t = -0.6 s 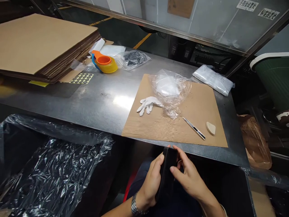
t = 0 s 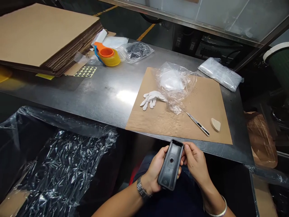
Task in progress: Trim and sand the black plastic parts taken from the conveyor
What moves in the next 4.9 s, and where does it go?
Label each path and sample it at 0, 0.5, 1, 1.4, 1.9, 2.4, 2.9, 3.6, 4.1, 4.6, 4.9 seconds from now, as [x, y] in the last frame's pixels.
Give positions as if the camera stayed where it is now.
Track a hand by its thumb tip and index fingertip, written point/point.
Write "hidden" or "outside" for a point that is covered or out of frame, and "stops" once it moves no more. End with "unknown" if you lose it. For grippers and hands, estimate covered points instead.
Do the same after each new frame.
black plastic housing: [171, 165] [169, 158] [167, 155] [169, 160] [177, 151] [184, 122] [182, 117] stops
small clear plastic bag: hidden hidden hidden hidden hidden hidden [177, 84] [181, 106] [178, 116] [177, 120] [174, 113]
left hand: [171, 146]/[183, 158] [168, 144]/[178, 153] [164, 140]/[175, 148] [166, 142]/[179, 154] [180, 141]/[183, 143] [183, 118]/[179, 112] [174, 108]/[173, 101] [180, 97]/[180, 102] [178, 108]/[178, 109] [178, 118]/[174, 125] [171, 120]/[173, 114]
right hand: [185, 144]/[179, 146] [178, 185]/[170, 182] [183, 170]/[182, 176] [186, 154]/[182, 152] [191, 127]/[187, 133] [176, 85]/[178, 83] [179, 83]/[178, 82] [190, 101]/[181, 105] [182, 113]/[182, 120] [177, 124]/[182, 128] [177, 121]/[178, 126]

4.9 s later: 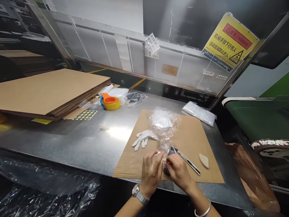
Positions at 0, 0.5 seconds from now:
black plastic housing: [170, 159] [173, 166]
small clear plastic bag: [163, 153] [156, 155]
left hand: [161, 161]/[163, 154] [155, 162]/[158, 158]
right hand: [167, 161]/[168, 166] [175, 170]/[177, 177]

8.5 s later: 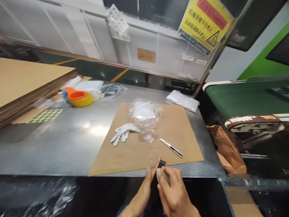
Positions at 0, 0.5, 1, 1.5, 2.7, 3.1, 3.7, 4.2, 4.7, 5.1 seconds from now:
black plastic housing: [157, 180] [149, 177] [142, 181] [144, 176] [145, 185] [137, 184] [122, 176] [114, 180] stops
beige wedge-shaped sanding pad: [158, 175] [152, 189] [167, 173] [163, 151] stops
slim utility knife: [171, 148] [171, 148] [171, 148] [171, 148] [171, 148] [170, 145] [169, 162] outside outside outside
left hand: [149, 168]/[159, 162] [142, 166]/[159, 165] [139, 175]/[154, 169] [151, 184]/[145, 159] [146, 189]/[146, 165] [137, 167]/[149, 182] [114, 166]/[128, 166] [103, 172]/[123, 169] [102, 174]/[123, 170] [101, 174]/[122, 170]
right hand: [164, 187]/[159, 172] [151, 194]/[144, 178] [168, 178]/[164, 166] [160, 158]/[158, 149] [158, 173]/[160, 174] [168, 147]/[166, 146] [159, 164]/[157, 162] [128, 213]/outside [124, 214]/outside outside

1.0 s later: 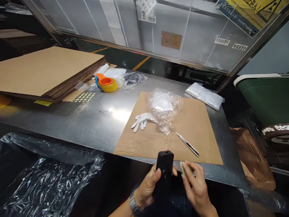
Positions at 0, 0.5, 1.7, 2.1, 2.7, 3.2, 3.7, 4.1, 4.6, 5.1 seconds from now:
black plastic housing: [163, 174] [164, 168] [165, 177] [157, 174] [143, 162] [137, 165] [136, 166] [136, 165] [135, 166] [131, 168]
beige wedge-shaped sanding pad: [183, 168] [180, 146] stops
slim utility knife: [187, 144] [187, 144] [187, 144] [186, 141] [185, 158] [160, 204] [158, 206] [158, 206] [157, 207] [160, 202]
left hand: [161, 168]/[175, 165] [170, 177]/[165, 152] [166, 182]/[166, 158] [157, 158]/[168, 176] [136, 152]/[149, 154] [127, 156]/[144, 157] [127, 157]/[144, 158] [126, 157]/[143, 157] [124, 160]/[141, 157] [117, 164]/[136, 158]
right hand: [186, 175]/[184, 163] [179, 153]/[178, 144] [178, 169]/[180, 171] [187, 143]/[184, 142] [179, 160]/[175, 156] [148, 200]/outside [145, 200]/outside [145, 203]/outside [143, 201]/outside [150, 204]/[149, 210]

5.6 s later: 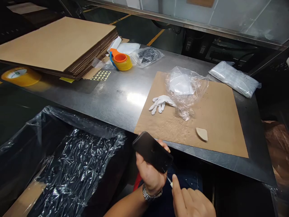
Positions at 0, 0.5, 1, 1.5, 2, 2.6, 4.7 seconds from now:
black plastic housing: [153, 153] [154, 153] [161, 151] [164, 153] [164, 154] [165, 155] hidden
slim utility knife: [173, 187] [173, 186] [186, 174] [186, 181] [186, 181] [188, 181] [189, 193]
left hand: [138, 149]/[154, 140] [140, 149]/[152, 138] [153, 141]/[168, 143] [154, 141]/[170, 143] [154, 142]/[172, 145] [156, 143]/[173, 146] unknown
right hand: [179, 187]/[174, 176] [182, 189]/[173, 177] [194, 180]/[186, 168] [191, 186]/[185, 170] [189, 186]/[185, 170] [192, 187]/[186, 172] [185, 178]/[182, 199]

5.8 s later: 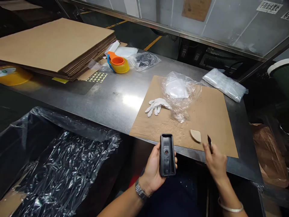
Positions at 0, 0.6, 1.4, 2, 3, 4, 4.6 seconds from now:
black plastic housing: [167, 155] [174, 164] [176, 178] [178, 182] [176, 171] [187, 170] [188, 170]
left hand: [162, 143]/[173, 150] [173, 151]/[179, 159] [173, 158]/[184, 174] [175, 163]/[186, 182] [171, 154]/[183, 165] [182, 180]/[187, 162] [182, 182]/[188, 164]
right hand: [203, 145]/[204, 150] [170, 184]/[164, 180] [181, 156]/[177, 150] [183, 157]/[180, 157] [179, 190]/[185, 154] [193, 156]/[190, 146] [193, 158]/[193, 147]

